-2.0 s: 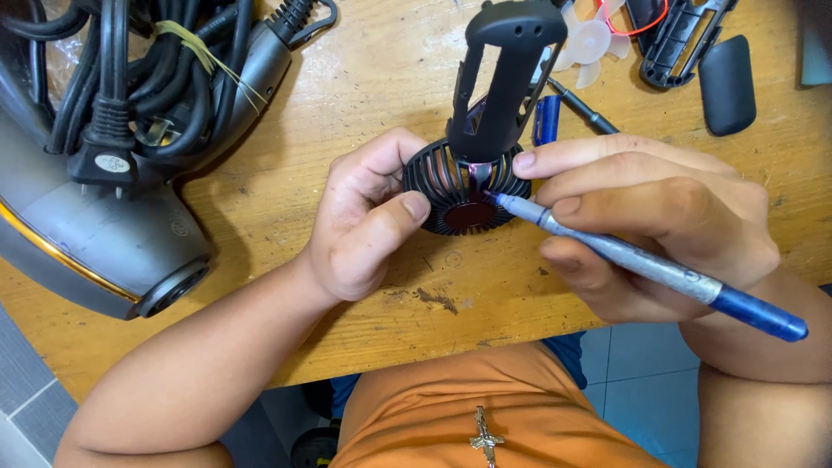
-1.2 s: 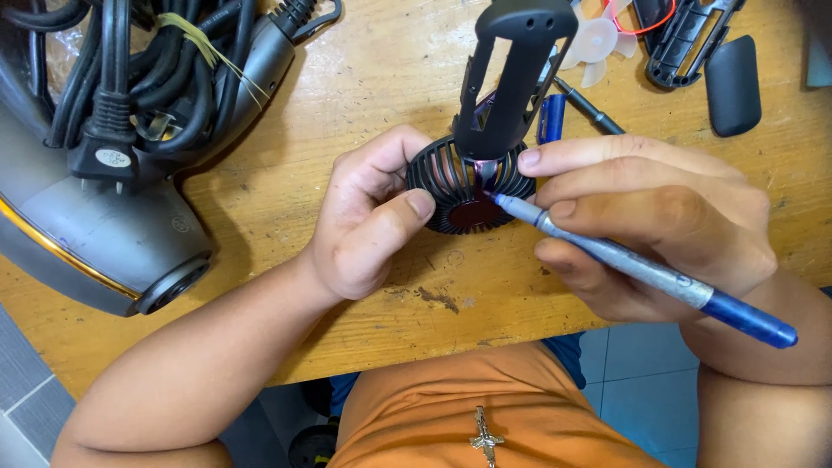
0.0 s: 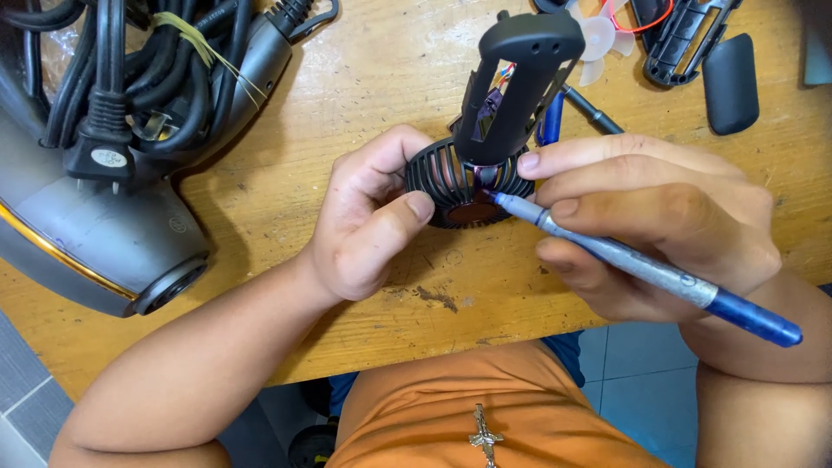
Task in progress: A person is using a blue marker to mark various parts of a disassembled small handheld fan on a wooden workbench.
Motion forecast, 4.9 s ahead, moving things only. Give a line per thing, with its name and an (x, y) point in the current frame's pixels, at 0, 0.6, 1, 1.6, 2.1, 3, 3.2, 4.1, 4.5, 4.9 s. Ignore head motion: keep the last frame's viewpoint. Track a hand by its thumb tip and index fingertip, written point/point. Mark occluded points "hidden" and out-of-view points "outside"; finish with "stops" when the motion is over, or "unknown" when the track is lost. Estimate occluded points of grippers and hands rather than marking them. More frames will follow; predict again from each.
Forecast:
blue marker pen: (642, 265) (639, 268) (647, 264) (655, 262) (655, 257) (654, 261) (649, 263) (657, 256) (657, 264) (663, 266)
right hand: (549, 244)/(562, 215) (540, 249)/(554, 217) (550, 245)/(567, 214) (556, 244)/(571, 212) (554, 235)/(576, 206) (558, 241)/(577, 206) (552, 241)/(574, 209) (559, 237)/(582, 204) (557, 245)/(575, 212) (560, 244)/(577, 213)

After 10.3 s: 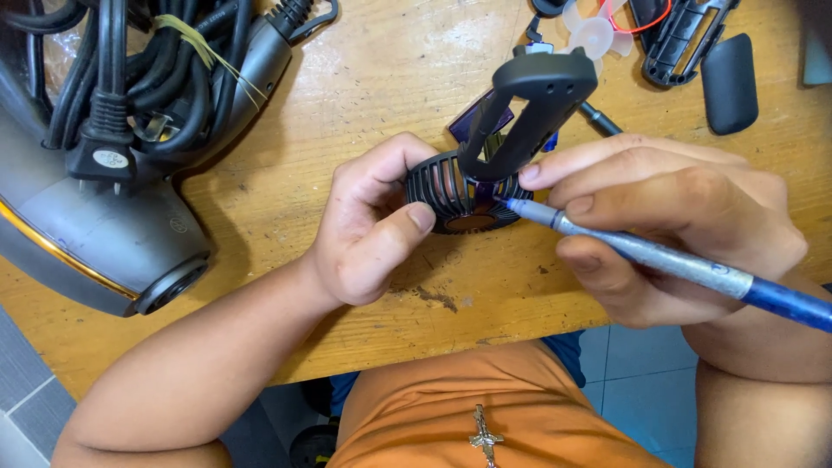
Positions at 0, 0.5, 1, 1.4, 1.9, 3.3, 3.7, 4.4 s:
black handheld fan housing with grille and handle: (490, 168) (490, 166) (490, 169) (491, 165) (475, 151) (507, 117) (466, 103) (465, 106)
blue marker pen: (675, 260) (672, 256) (679, 260) (672, 254) (717, 224) (758, 87) (626, 167) (682, 151)
left hand: (430, 210)/(445, 195) (431, 209)/(443, 194) (432, 211)/(446, 195) (432, 212)/(444, 195) (410, 200)/(435, 186) (408, 166)/(447, 69) (430, 156)/(427, 76) (468, 187)/(449, 93)
right hand: (571, 240)/(585, 214) (571, 233)/(586, 204) (575, 236)/(586, 209) (564, 231)/(584, 202) (658, 223)/(667, 172) (671, 50)/(725, 27) (544, 168)/(577, 135) (621, 126)/(641, 83)

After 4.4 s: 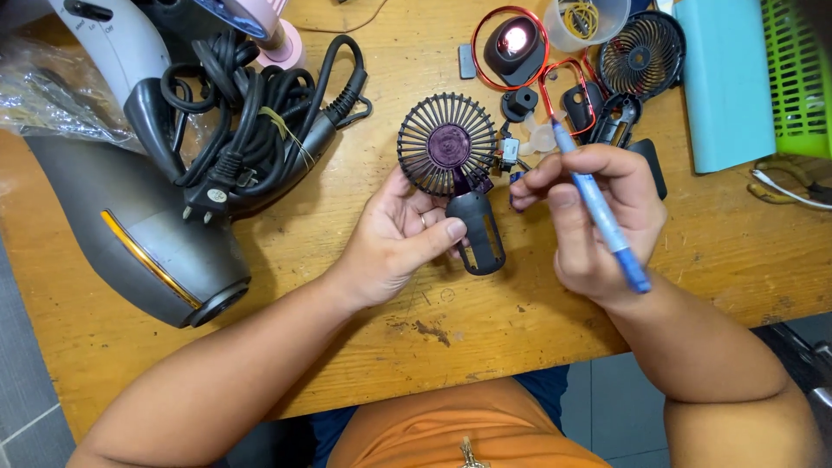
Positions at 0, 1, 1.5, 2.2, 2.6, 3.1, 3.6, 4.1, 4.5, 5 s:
black handheld fan housing with grille and handle: (459, 174) (461, 188) (461, 187) (456, 180) (442, 174) (446, 178) (451, 182) (451, 185) stops
blue marker pen: (598, 204) (598, 237) (606, 217) (620, 239) (589, 264) (579, 263) (577, 262) (568, 264) (567, 264) (575, 262)
left hand: (461, 230)/(447, 165) (471, 244)/(474, 215) (468, 259)/(484, 200) (463, 249)/(477, 200) (455, 246)/(468, 192) (451, 251)/(468, 188) (461, 261)/(470, 200) (467, 267)/(470, 207) (470, 270)/(471, 213) (471, 271)/(472, 219)
right hand: (560, 188)/(570, 164) (544, 237)/(534, 215) (557, 220)/(552, 196) (562, 227)/(575, 203) (536, 258)/(545, 233) (528, 256)/(534, 232) (528, 254)/(526, 232) (514, 254)/(522, 232) (514, 254)/(520, 231) (520, 254)/(528, 233)

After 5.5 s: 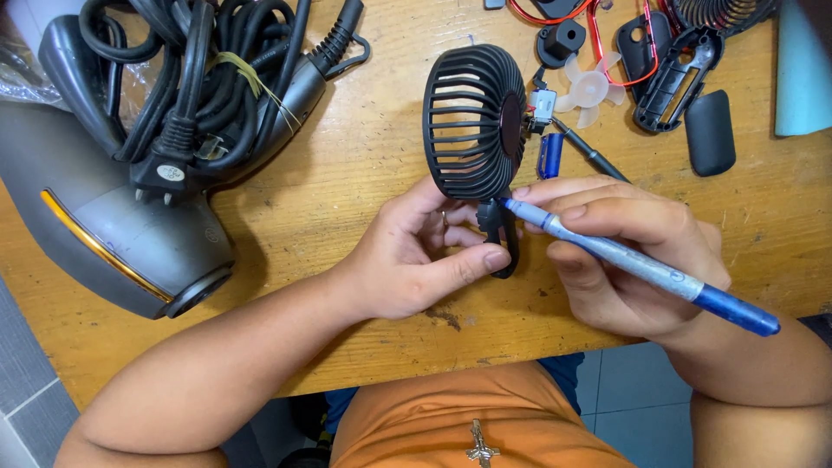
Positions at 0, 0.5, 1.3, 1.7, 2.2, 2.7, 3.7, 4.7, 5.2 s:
black handheld fan housing with grille and handle: (482, 156) (484, 158) (480, 157) (481, 156) (479, 156) (478, 158) (468, 174) (476, 155) (505, 178)
blue marker pen: (637, 264) (638, 265) (644, 255) (644, 254) (649, 250) (662, 236) (672, 272) (700, 290) (688, 151)
left hand: (498, 262)/(501, 187) (499, 261)/(503, 190) (491, 253)/(505, 189) (486, 249)/(503, 193) (481, 246)/(499, 201) (475, 250)/(507, 198) (444, 276)/(489, 270) (474, 241)/(479, 176) (497, 245)/(489, 218)
right hand: (562, 247)/(566, 222) (560, 249)/(568, 223) (562, 233)/(572, 211) (568, 235)/(574, 210) (571, 231)/(579, 207) (575, 223)/(580, 196) (608, 278)/(603, 244) (661, 268)/(585, 231) (636, 195)/(655, 110)

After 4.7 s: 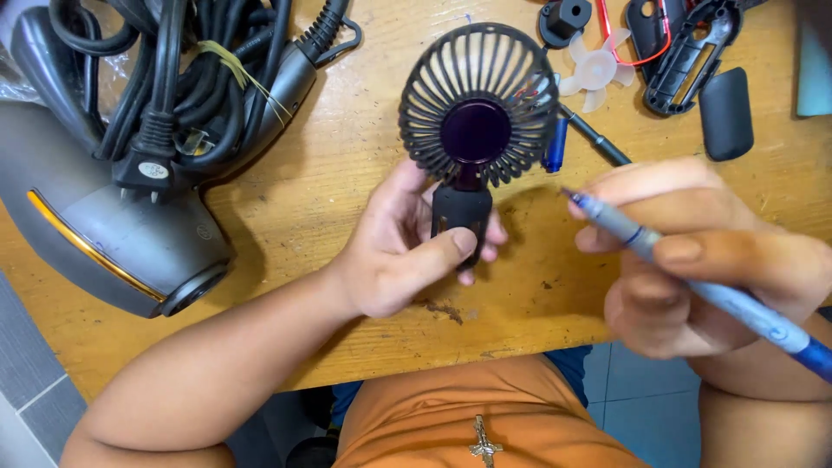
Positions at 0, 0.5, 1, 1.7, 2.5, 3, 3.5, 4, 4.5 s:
black handheld fan housing with grille and handle: (472, 146) (502, 169) (563, 168) (467, 117) (497, 157) (499, 160) (431, 116) (377, 107) (401, 106)
blue marker pen: (709, 286) (697, 138) (722, 91) outside (707, 228) (641, 202) (740, 178) (534, 219) (535, 212)
left hand: (471, 236)/(476, 167) (495, 239)/(486, 211) (507, 247)/(460, 118) (475, 205)/(480, 187) (495, 235)/(497, 215) (494, 241)/(505, 205) (466, 203)/(471, 184) (408, 193)/(439, 173) (380, 180)/(441, 171)
right hand: (667, 262)/(587, 224) (639, 187)/(661, 93) (650, 204)/(675, 46) (808, 66)/(802, 6) (616, 209)/(617, 165) (569, 177)/(589, 163) (678, 142)/(677, 135) (559, 250)/(518, 198) (570, 242)/(520, 206)

